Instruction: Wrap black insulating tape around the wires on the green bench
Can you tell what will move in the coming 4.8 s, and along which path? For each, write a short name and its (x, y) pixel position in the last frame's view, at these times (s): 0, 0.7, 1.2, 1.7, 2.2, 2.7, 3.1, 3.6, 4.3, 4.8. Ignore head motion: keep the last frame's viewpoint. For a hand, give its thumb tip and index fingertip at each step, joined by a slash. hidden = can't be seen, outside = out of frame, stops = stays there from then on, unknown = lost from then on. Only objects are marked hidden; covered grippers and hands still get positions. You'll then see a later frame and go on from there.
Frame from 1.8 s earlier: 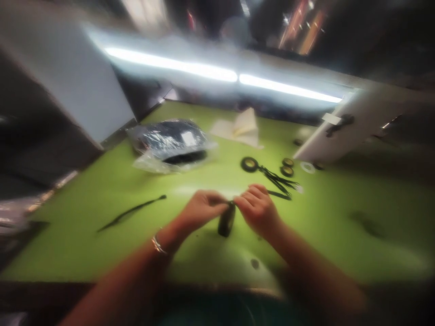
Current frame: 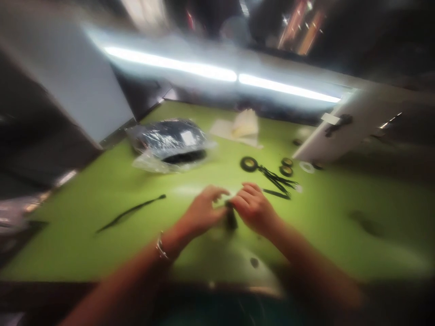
black insulating tape roll: (231, 218) (234, 226) (228, 219) (232, 232) (231, 216) (226, 219) (226, 211) (229, 217) stops
left hand: (228, 207)/(232, 201) (230, 206)/(234, 205) (226, 203)/(228, 204) stops

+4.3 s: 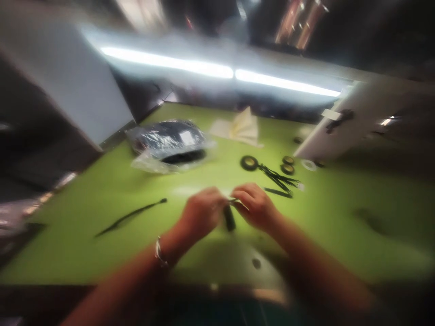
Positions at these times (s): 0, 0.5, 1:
right hand: (233, 202)/(229, 200) (238, 201)/(235, 209) (234, 201)/(230, 203)

